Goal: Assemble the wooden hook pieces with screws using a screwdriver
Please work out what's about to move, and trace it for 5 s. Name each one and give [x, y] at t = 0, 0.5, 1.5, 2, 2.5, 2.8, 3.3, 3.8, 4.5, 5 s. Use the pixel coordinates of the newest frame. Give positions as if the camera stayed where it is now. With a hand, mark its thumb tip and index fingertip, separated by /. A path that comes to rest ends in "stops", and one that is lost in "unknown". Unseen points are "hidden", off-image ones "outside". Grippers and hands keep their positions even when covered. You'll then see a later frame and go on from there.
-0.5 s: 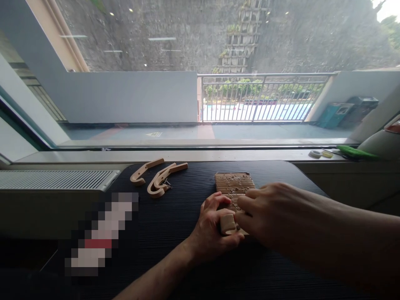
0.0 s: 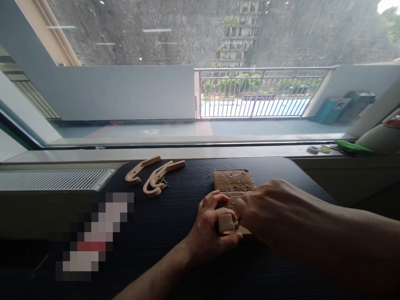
black-handled screwdriver: hidden hidden [297, 211] [300, 206] [254, 218] [245, 217] [237, 218] [227, 219] [232, 215] [234, 213]
wooden hook piece: [236, 227] [250, 227] [251, 224] [249, 221] [243, 223] [240, 224] [226, 221] [226, 221] [226, 220] [243, 222]
left hand: [238, 238]/[237, 222] [241, 248]/[238, 210] [243, 248]/[239, 210] [234, 238]/[232, 213] [232, 234]/[233, 218] stops

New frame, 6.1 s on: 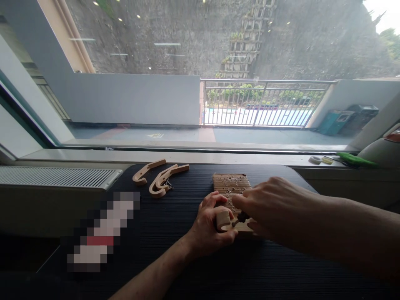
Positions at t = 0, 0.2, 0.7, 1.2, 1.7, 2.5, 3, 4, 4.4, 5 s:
wooden hook piece: [242, 227] [244, 226] [246, 227] [244, 225] [245, 225] [244, 225] [245, 226] [241, 224] [241, 226] [227, 220]
right hand: [252, 218]/[241, 216] [255, 217]/[251, 223] [254, 212]/[259, 221] [247, 214]/[240, 217] [256, 211]/[246, 214] [256, 213]/[247, 217] [258, 208]/[259, 216] [253, 216]/[236, 209] [256, 214]/[250, 220] [248, 217]/[239, 219]

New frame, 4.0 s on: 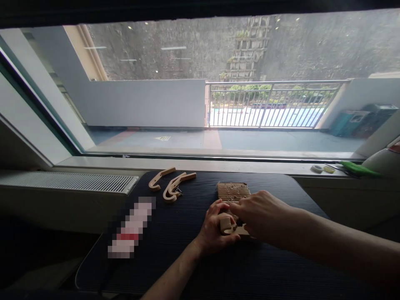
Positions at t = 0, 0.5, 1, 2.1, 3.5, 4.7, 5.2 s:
black-handled screwdriver: [239, 223] [239, 223] hidden [238, 222] hidden [283, 222] [281, 220]
wooden hook piece: [240, 230] [239, 232] [228, 227] [240, 231] [228, 226] [247, 229] [246, 228]
left hand: [238, 241]/[235, 224] [238, 240]/[235, 225] [237, 240]/[236, 224] [238, 239]/[236, 223] [237, 238]/[236, 223] [241, 244]/[240, 216] [242, 246]/[239, 214]
right hand: [247, 225]/[234, 219] [249, 223]/[245, 227] [243, 225]/[236, 226] [242, 219]/[240, 222] [241, 225]/[236, 227] [277, 223]/[270, 221] [277, 221]/[270, 218]

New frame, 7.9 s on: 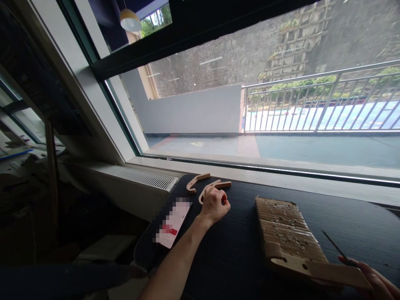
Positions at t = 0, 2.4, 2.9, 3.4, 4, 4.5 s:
black-handled screwdriver: hidden hidden hidden [351, 265] [364, 270] [363, 270]
wooden hook piece: [309, 268] [309, 268] [309, 268] [309, 268] [322, 269] [323, 270]
small metal screw: hidden hidden [176, 199] [286, 251] hidden hidden
left hand: [226, 200]/[226, 202] [167, 218]/[170, 219] [175, 197]/[178, 198] [283, 238]/[289, 236] [329, 270]/[338, 276] [332, 275]/[337, 284]

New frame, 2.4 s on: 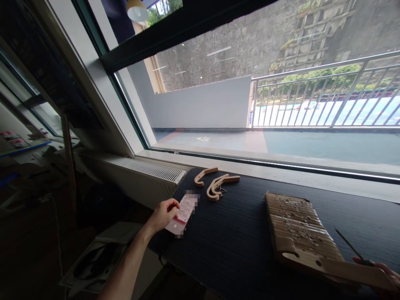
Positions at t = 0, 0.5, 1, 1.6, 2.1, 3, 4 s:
black-handled screwdriver: hidden hidden [371, 265] [388, 271] [386, 272] outside [392, 283]
wooden hook piece: [322, 266] [322, 266] [322, 266] [336, 266] [337, 268] [337, 267] [330, 268]
small metal screw: hidden [186, 190] [304, 246] hidden hidden hidden hidden
left hand: [177, 209]/[179, 209] [184, 189]/[187, 190] [301, 233]/[307, 231] [348, 268]/[359, 275] [351, 274]/[357, 282] [344, 274]/[345, 278] [341, 270]/[344, 279]

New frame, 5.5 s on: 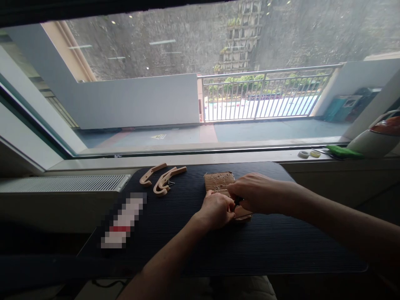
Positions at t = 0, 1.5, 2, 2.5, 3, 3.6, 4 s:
left hand: [235, 213]/[232, 216] [236, 212]/[235, 215] [236, 212]/[234, 215] [235, 212]/[233, 215] [236, 211]/[234, 215] [230, 205]/[234, 210] [238, 212]/[236, 216]

